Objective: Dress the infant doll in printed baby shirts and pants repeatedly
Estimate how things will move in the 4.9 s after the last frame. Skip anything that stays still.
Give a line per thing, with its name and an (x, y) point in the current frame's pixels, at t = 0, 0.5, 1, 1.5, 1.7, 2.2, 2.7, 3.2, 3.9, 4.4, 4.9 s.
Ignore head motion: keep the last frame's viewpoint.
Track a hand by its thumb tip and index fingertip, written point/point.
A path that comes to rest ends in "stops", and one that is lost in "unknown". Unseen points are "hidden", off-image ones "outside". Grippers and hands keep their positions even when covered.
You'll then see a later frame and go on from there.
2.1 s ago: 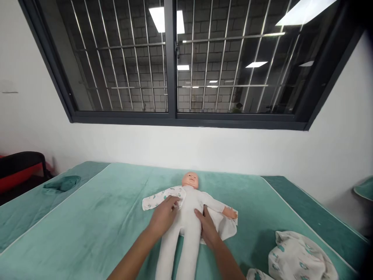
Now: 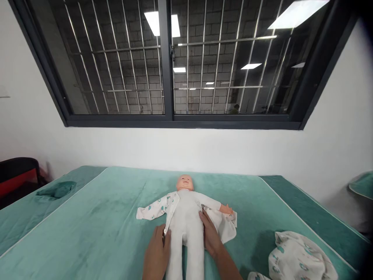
infant doll with white body: (186, 218) (187, 216) (192, 215) (185, 212) (183, 213) (175, 210) (188, 215) (181, 219) stops
printed white baby shirt: (172, 207) (175, 210) (175, 205) (205, 222) (205, 223) (205, 219) (195, 211) (182, 211) (181, 219) (183, 218) (186, 218)
left hand: (169, 231)/(169, 226) (190, 238)/(194, 229) (192, 199)/(193, 191) (205, 197)/(210, 192) (202, 194)/(207, 190) (199, 199)/(199, 196) (205, 197)/(208, 196) (174, 193)/(176, 192) (179, 191)/(181, 190) (182, 191)/(184, 194) (182, 185)/(186, 189)
right hand: (201, 212)/(197, 207) (201, 212)/(197, 206) (208, 210)/(202, 203) (211, 214)/(210, 206) (219, 213)/(221, 212) (231, 199)/(235, 206) (202, 205)/(202, 202) (179, 237)/(175, 229) (183, 195)/(185, 194) (184, 195)/(188, 199) (187, 191)/(187, 192)

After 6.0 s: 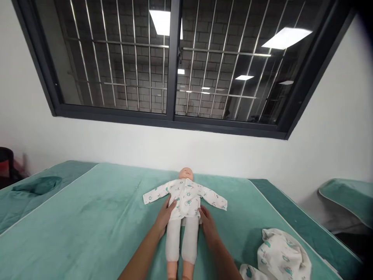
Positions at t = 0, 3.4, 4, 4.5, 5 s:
infant doll with white body: (185, 205) (192, 238) stops
printed white baby shirt: (185, 198) (209, 204) stops
printed white baby pants: (282, 256) (235, 238) (180, 218) (178, 212) (175, 196)
right hand: (200, 209)/(198, 204) (236, 229)/(236, 225) (191, 214)/(184, 199) (180, 182)/(183, 175) (193, 168)/(195, 164)

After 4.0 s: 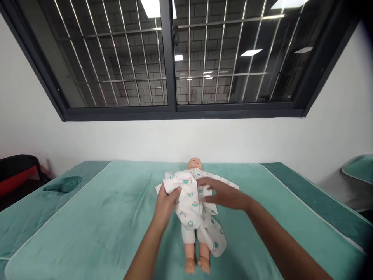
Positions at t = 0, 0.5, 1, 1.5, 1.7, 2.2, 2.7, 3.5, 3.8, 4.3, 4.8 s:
printed white baby pants: (191, 206) (189, 203) (183, 187) (200, 187) (194, 192) (203, 210) (207, 215) (209, 209) (214, 217) (201, 203) (202, 202)
left hand: (182, 186)/(178, 178) (180, 169)/(186, 165) (154, 144)/(157, 140) (199, 162)/(195, 156) (191, 159)/(186, 156) (206, 186)/(204, 180) (213, 189)/(212, 188) (205, 175)/(205, 174) (208, 182)/(214, 178) (202, 178)/(205, 173) (197, 174)/(202, 169)
right hand: (202, 201)/(193, 188) (187, 172)/(190, 165) (200, 157)/(201, 152) (193, 148)/(192, 146) (199, 183)/(200, 183) (204, 169)/(211, 177) (209, 174)/(206, 181) (210, 172)/(200, 178) (211, 173)/(203, 174) (204, 199)/(196, 193) (203, 190)/(196, 186)

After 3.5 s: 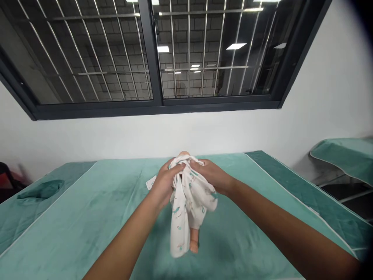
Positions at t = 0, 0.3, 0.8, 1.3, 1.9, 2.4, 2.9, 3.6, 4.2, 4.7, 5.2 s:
printed white baby pants: (189, 196) (194, 202) (182, 192) (184, 191) (183, 219) (201, 256) (194, 237) (193, 213) (191, 215) (187, 217) (185, 219)
left hand: (187, 166)/(188, 166) (190, 172)/(196, 168) (185, 170)/(189, 165) (181, 166)/(187, 161) (190, 198)/(193, 196) (196, 244)/(200, 234) (195, 217)/(196, 218) (189, 196)/(187, 194) (183, 205)/(180, 204) (174, 193)/(175, 194) (178, 193)/(180, 192)
right hand: (191, 163)/(184, 170) (192, 164)/(186, 166) (187, 188)/(180, 184) (185, 180)/(180, 177) (193, 205)/(188, 199) (203, 242)/(198, 240) (200, 219)/(203, 218) (204, 200)/(201, 191) (189, 194)/(193, 196) unknown

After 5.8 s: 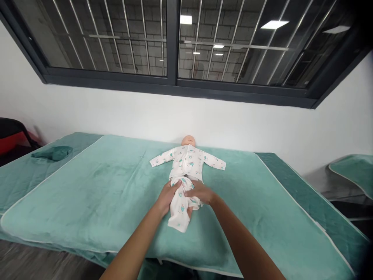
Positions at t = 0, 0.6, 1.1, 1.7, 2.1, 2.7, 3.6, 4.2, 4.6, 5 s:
printed white baby pants: (182, 201) (183, 199) (182, 211) (178, 212) (180, 206) (178, 198) (178, 197) (185, 198) stops
left hand: (182, 182)/(185, 182) (182, 182)/(182, 180) (177, 207)/(179, 204) (171, 218)/(174, 210) (173, 208)/(174, 202) (170, 191)/(170, 185) (168, 204)/(170, 203) (172, 182)/(173, 177) (184, 177)/(182, 172) (155, 168)/(158, 173)
right hand: (185, 194)/(181, 185) (182, 189)/(179, 186) (182, 198)/(183, 195) (185, 197)/(184, 196) (186, 196)/(183, 195) (184, 188)/(184, 190) unknown

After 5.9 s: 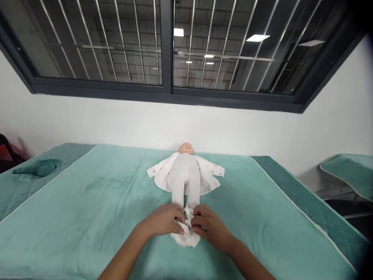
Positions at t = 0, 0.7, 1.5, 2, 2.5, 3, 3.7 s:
printed white baby pants: (186, 229) (187, 214) (187, 214) (188, 212) (185, 212) (184, 209) (181, 212)
left hand: (183, 234)/(185, 227) (184, 201)/(180, 208) (176, 206)/(172, 207) (184, 193)/(184, 196) (171, 191)/(173, 191) (172, 194)/(173, 186) (170, 192)/(171, 185)
right hand: (192, 229)/(195, 228) (198, 198)/(202, 203) (205, 196)/(204, 201) (204, 204)/(206, 208) (202, 211)/(209, 219) (197, 198)/(197, 190) (198, 194)/(200, 200)

